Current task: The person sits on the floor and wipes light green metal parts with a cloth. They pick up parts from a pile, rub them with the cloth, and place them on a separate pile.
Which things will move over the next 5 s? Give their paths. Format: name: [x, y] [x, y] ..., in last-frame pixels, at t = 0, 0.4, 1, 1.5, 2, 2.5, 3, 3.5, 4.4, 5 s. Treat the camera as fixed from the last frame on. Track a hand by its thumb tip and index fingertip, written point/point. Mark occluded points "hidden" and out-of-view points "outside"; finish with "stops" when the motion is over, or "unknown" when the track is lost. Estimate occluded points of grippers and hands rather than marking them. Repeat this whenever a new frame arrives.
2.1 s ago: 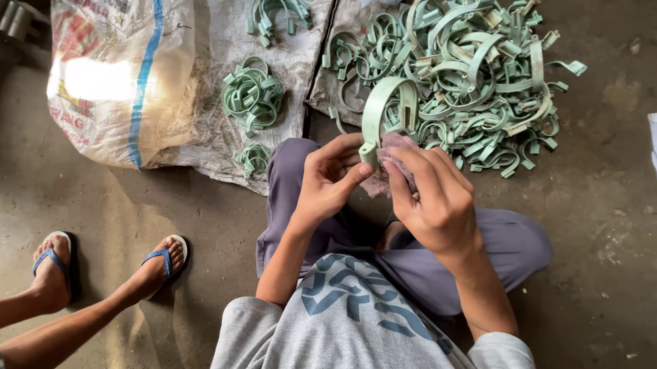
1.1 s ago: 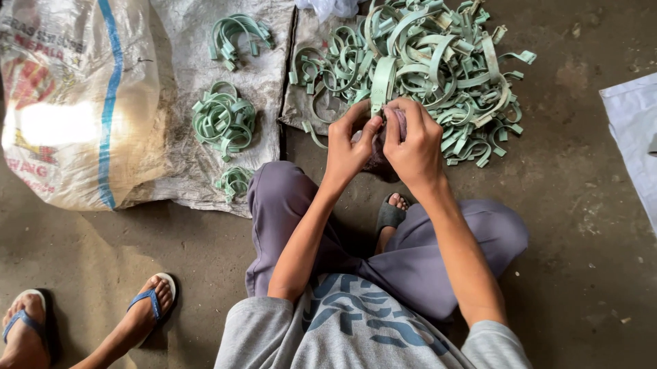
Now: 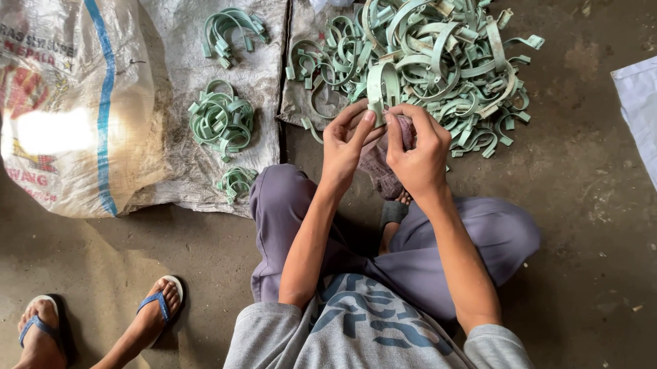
mauve cloth rag: [386, 159] [381, 139] [387, 168] [374, 164] [406, 159] [419, 134] [414, 139] [424, 139] [446, 143] [435, 130]
light green curved clamp: [381, 87] [374, 83] [383, 104] [367, 99] [203, 39] [206, 104] hidden hidden hidden hidden
left hand: [372, 113]/[371, 100] [370, 110]/[366, 96] [379, 124]/[380, 125] [369, 115]/[369, 119] [242, 77]/[241, 76] [220, 108]/[220, 110] [213, 143]/[215, 148] [242, 242]/[238, 218] [224, 163]/[227, 163] [207, 124]/[214, 123]
right hand: [392, 112]/[392, 110] [382, 112]/[380, 110] [403, 124]/[401, 122] [386, 134]/[380, 134] [429, 127]/[430, 123] [440, 117]/[439, 114] [435, 111]/[434, 108] [442, 108]/[442, 106] [477, 113]/[478, 113] [466, 102]/[466, 100]

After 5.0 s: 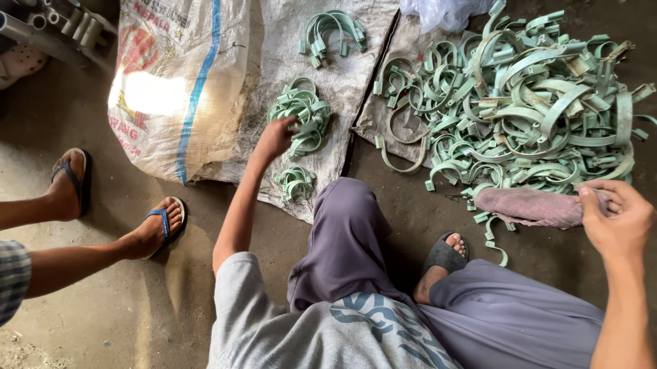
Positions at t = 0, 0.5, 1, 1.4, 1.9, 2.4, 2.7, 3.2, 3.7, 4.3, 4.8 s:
mauve cloth rag: [536, 206] [536, 210] [537, 209] [542, 210] [543, 211] [573, 223] [582, 223] [646, 234] outside outside outside
light green ribbed curved clamp: hidden hidden hidden hidden hidden [449, 173] [449, 173] [449, 173] [449, 173] [449, 173] [469, 180]
left hand: [293, 128]/[300, 129] [295, 113]/[281, 95] [297, 148]/[293, 142] [299, 135]/[296, 126] [294, 116]/[281, 112] [311, 171]/[323, 150] [346, 136]/[351, 122] [428, 121]/[433, 99] [438, 203]/[432, 192] [439, 186]/[426, 181] [463, 195]/[459, 197]
right hand: [585, 189]/[586, 187] [584, 192]/[586, 189] [585, 194]/[587, 192] [589, 195]/[589, 194] [590, 197]/[592, 195] [625, 201]/[628, 201] [650, 200]/[647, 203] outside outside outside outside

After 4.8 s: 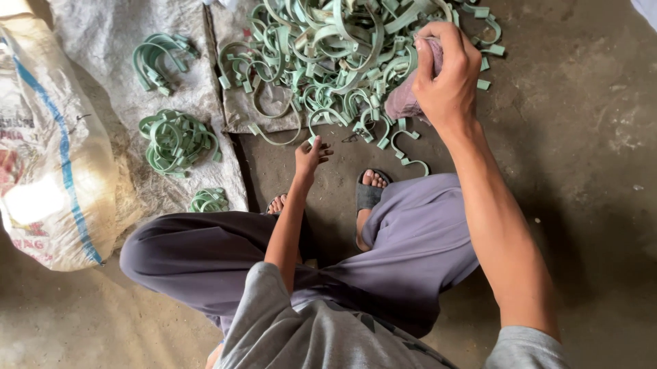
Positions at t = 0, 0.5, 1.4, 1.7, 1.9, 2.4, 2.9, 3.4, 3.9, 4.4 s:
mauve cloth rag: [411, 90] [300, 121] [230, 187] [230, 187] [230, 187] [250, 193] [253, 162] [255, 171] [240, 189] [234, 188]
light green ribbed curved clamp: [322, 119] [248, 78] [182, 112] [179, 98] [178, 101] [201, 85] [219, 92] [223, 101] [211, 113] [213, 123]
left hand: [319, 136]/[323, 140] [244, 123]/[256, 124] [234, 154]/[213, 119] [222, 144]/[210, 113] [223, 147]/[211, 111] [222, 138]/[224, 118] [234, 147]/[236, 135] [236, 155]/[235, 143] [225, 165]/[227, 153] [217, 171]/[223, 157]
right hand: [427, 42]/[422, 40] [309, 83]/[300, 70] [202, 147]/[203, 124] [206, 146]/[204, 125] [204, 152]/[199, 128] [237, 153]/[247, 114] [234, 125]/[235, 116] [239, 126]/[220, 121] [214, 152]/[201, 154] [221, 150]/[208, 147]

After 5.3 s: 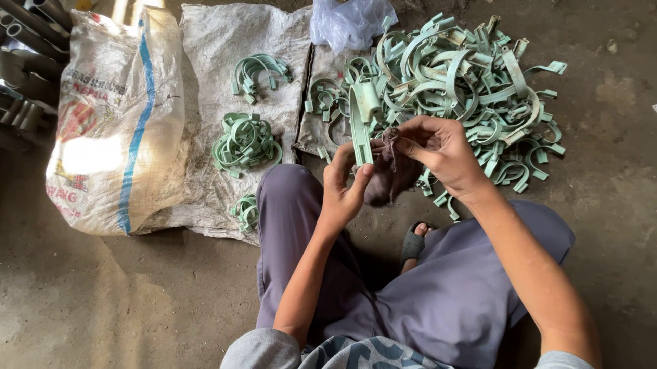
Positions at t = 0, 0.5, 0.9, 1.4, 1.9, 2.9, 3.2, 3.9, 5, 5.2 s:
mauve cloth rag: [390, 172] [380, 185] [378, 174] [380, 169] [381, 177] [402, 175] [407, 182] [399, 176] [396, 186] [401, 180]
light green ribbed curved clamp: [361, 118] [353, 117] [351, 110] [341, 106] [346, 107] [400, 120] [391, 115] [395, 116] stops
left hand: [371, 161]/[372, 144] [375, 159]/[368, 139] [364, 151]/[356, 132] [351, 150]/[345, 131] [356, 152]/[351, 132] [392, 173]/[389, 145] [385, 168]/[382, 143] [383, 167]/[381, 146] [386, 166]/[385, 149] [385, 167]/[385, 151]
right hand: [395, 140]/[395, 132] [382, 138]/[380, 136] [382, 148]/[379, 141] [387, 149]/[379, 133] [384, 160]/[392, 164] [393, 158]/[400, 147] [396, 151]/[403, 130] [396, 142]/[385, 139] [392, 143]/[393, 128] [394, 142]/[393, 135]

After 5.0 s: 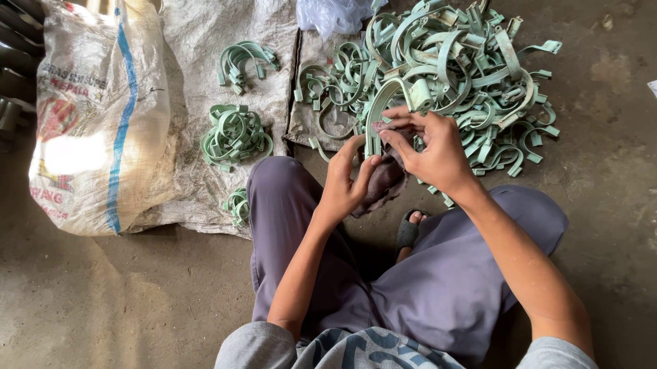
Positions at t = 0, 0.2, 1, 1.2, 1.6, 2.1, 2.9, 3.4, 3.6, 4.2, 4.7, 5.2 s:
mauve cloth rag: [386, 176] [391, 170] [394, 155] [398, 178] [394, 158] [389, 159] [382, 178] [403, 159] [395, 169] [408, 160] [403, 167] [393, 160]
light green ribbed curved clamp: [386, 103] [386, 104] [387, 107] [394, 113] [390, 112] [381, 121] [376, 128] [389, 149] [390, 148] [385, 141] [370, 131] [370, 135]
left hand: [375, 156]/[374, 139] [375, 157]/[374, 141] [376, 157]/[378, 145] [384, 160]/[383, 153] [379, 154]/[381, 152] [372, 150]/[377, 155] [370, 150]/[372, 152] [389, 167]/[386, 168] [384, 166]/[383, 168] [381, 165]/[376, 167] [379, 155]/[380, 142] [370, 154]/[373, 154]
right hand: [381, 132]/[381, 115] [383, 131]/[381, 123] [374, 129]/[374, 131] [380, 123]/[387, 126] [373, 129]/[378, 132] [384, 115]/[387, 116] [370, 135]/[375, 132] [388, 126]/[394, 132] [369, 173]/[383, 149] [397, 108]/[400, 117] [392, 129]/[392, 117] [384, 127]/[381, 124]

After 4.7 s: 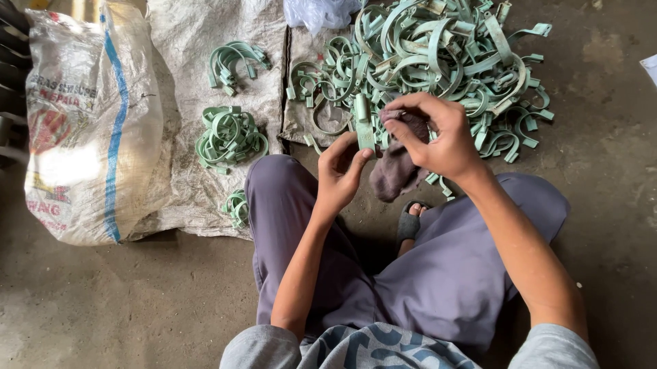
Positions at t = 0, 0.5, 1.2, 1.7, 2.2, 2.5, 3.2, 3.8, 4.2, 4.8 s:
mauve cloth rag: [398, 159] [388, 152] [406, 165] [390, 167] [396, 163] [390, 168] [393, 157] [393, 168] [394, 182] [404, 144]
light green ribbed curved clamp: [363, 125] [364, 129] [366, 143] [368, 135] [369, 134] [364, 126] [379, 121] [379, 120] [363, 115] [373, 117]
left hand: [374, 148]/[374, 136] [365, 148]/[368, 147] [352, 141]/[362, 144] [369, 145]/[376, 146] [365, 144]/[374, 145] [367, 143]/[373, 134] [375, 153]/[376, 147] [369, 151]/[374, 147] [363, 144]/[368, 135] [373, 153]/[373, 140]
right hand: [385, 122]/[385, 110] [378, 120]/[374, 117] [401, 102]/[400, 99] [368, 125]/[366, 122] [383, 111]/[383, 109] [371, 127]/[371, 126] [381, 116]/[390, 123] [382, 125]/[389, 135] [383, 129]/[393, 137] [385, 120]/[387, 114]

